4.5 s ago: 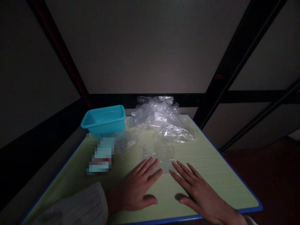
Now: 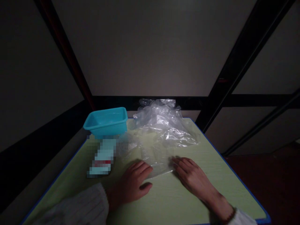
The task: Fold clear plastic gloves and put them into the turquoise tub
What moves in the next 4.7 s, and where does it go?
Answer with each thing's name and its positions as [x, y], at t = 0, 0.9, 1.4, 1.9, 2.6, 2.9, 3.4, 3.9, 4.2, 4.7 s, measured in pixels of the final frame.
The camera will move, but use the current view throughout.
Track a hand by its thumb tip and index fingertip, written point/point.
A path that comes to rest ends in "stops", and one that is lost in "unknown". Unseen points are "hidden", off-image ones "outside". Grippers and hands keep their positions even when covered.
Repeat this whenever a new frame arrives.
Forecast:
clear plastic glove: [157, 158] [163, 180] [156, 193] [155, 191] [160, 182] [158, 181] [157, 181] [157, 178] [158, 178] [157, 174]
left hand: [148, 182]/[153, 172] [140, 172]/[143, 174] [147, 162]/[143, 166] [148, 163]/[146, 166] [144, 179]/[148, 158] [141, 164]/[144, 148] [139, 158]/[144, 153] [139, 161]/[144, 160] [141, 169]/[146, 167] [140, 168]/[147, 165]
right hand: [175, 168]/[172, 168] [185, 172]/[181, 176] [173, 172]/[174, 169] [170, 182]/[169, 172] [176, 173]/[177, 165] [176, 184]/[179, 177] [173, 198]/[159, 163] [170, 200]/[162, 159] [168, 188]/[162, 158] [167, 184]/[164, 157]

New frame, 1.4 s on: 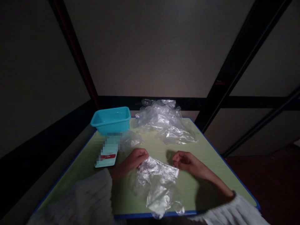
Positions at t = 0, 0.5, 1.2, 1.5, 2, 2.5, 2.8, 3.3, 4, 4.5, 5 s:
clear plastic glove: [158, 183] [156, 182] [161, 175] [160, 174] [159, 174] [158, 171] [159, 171] [158, 168] stops
left hand: [150, 156]/[146, 160] [150, 158]/[148, 161] [146, 172]/[150, 155] [144, 159]/[146, 145] [142, 153]/[147, 148] [142, 155]/[147, 155] [143, 163]/[148, 162] [143, 163]/[149, 160] [145, 173]/[157, 160] [145, 168]/[157, 163] [146, 168]/[156, 163]
right hand: [173, 165]/[174, 163] [170, 174]/[170, 166] [176, 167]/[177, 160] [175, 176]/[179, 170] [173, 188]/[161, 158] [171, 190]/[163, 155] [168, 180]/[163, 154] [167, 177]/[165, 153] [169, 177]/[166, 152] [183, 186]/[174, 183] [184, 182]/[174, 179]

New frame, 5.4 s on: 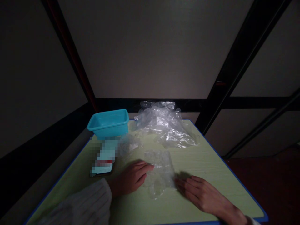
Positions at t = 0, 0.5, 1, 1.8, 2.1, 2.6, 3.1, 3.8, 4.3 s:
clear plastic glove: [159, 173] [159, 174] [159, 174] [160, 167] [160, 162] stops
left hand: [144, 174]/[155, 169] [145, 175]/[156, 170] [143, 175]/[153, 169] [139, 180]/[151, 162] [144, 170]/[150, 156] [146, 163]/[148, 152] [146, 153]/[147, 146] [148, 150]/[150, 141] [155, 151]/[155, 142]
right hand: [185, 193]/[177, 191] [183, 187]/[174, 185] [173, 178]/[167, 175] [173, 168]/[174, 176] [172, 160]/[177, 169] [172, 157]/[171, 156] [172, 159]/[169, 151] stops

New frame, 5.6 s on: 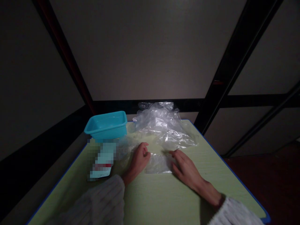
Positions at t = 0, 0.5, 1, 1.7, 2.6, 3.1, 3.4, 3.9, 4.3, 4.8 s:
left hand: [146, 154]/[149, 147] [145, 152]/[148, 148] [156, 161]/[161, 158] [182, 198]/[179, 168] [184, 202]/[182, 172] [188, 204]/[184, 173] [187, 203]/[183, 174] [185, 200]/[182, 178] [174, 183]/[177, 171] [172, 185]/[170, 162]
right hand: [173, 163]/[167, 154] [172, 169]/[165, 156] [172, 169]/[168, 156] [184, 160]/[177, 153] [182, 163]/[173, 157] [181, 162]/[173, 155] [176, 168]/[167, 161] [171, 174]/[166, 155] [174, 167]/[166, 156] [174, 170]/[164, 159]

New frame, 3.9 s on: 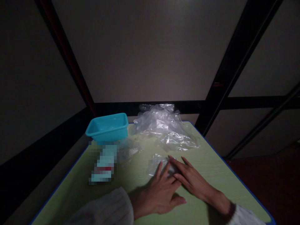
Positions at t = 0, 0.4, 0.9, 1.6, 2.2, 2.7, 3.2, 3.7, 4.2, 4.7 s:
left hand: [188, 204]/[185, 181] [176, 186]/[179, 174] [174, 188]/[171, 164] [175, 188]/[170, 163] [159, 187]/[159, 161] [158, 186]/[157, 158] [158, 177]/[162, 178] [146, 164]/[152, 166] [150, 171]/[157, 172] [154, 184]/[156, 189]
right hand: [173, 176]/[167, 158] [176, 170]/[167, 158] [176, 172]/[166, 161] [172, 183]/[167, 163] [174, 188]/[167, 166] [176, 185]/[170, 165] [178, 176]/[174, 175] [180, 184]/[170, 181] [180, 179]/[172, 176] [176, 184]/[171, 184]

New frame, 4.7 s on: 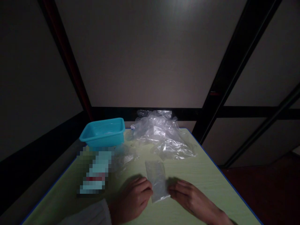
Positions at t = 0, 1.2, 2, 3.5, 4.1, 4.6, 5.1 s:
clear plastic glove: [157, 181] [158, 179] [160, 186] [158, 172] stops
left hand: [148, 195]/[150, 201] [156, 198]/[154, 199] [152, 205]/[157, 184] [147, 180]/[149, 168] [145, 185]/[155, 174] [148, 187]/[157, 178] [152, 207]/[159, 177]
right hand: [171, 196]/[166, 196] [170, 194]/[169, 198] [167, 198]/[159, 191] [163, 170]/[163, 169] [164, 172]/[163, 163] [166, 169]/[162, 164] [152, 203]/[151, 170]

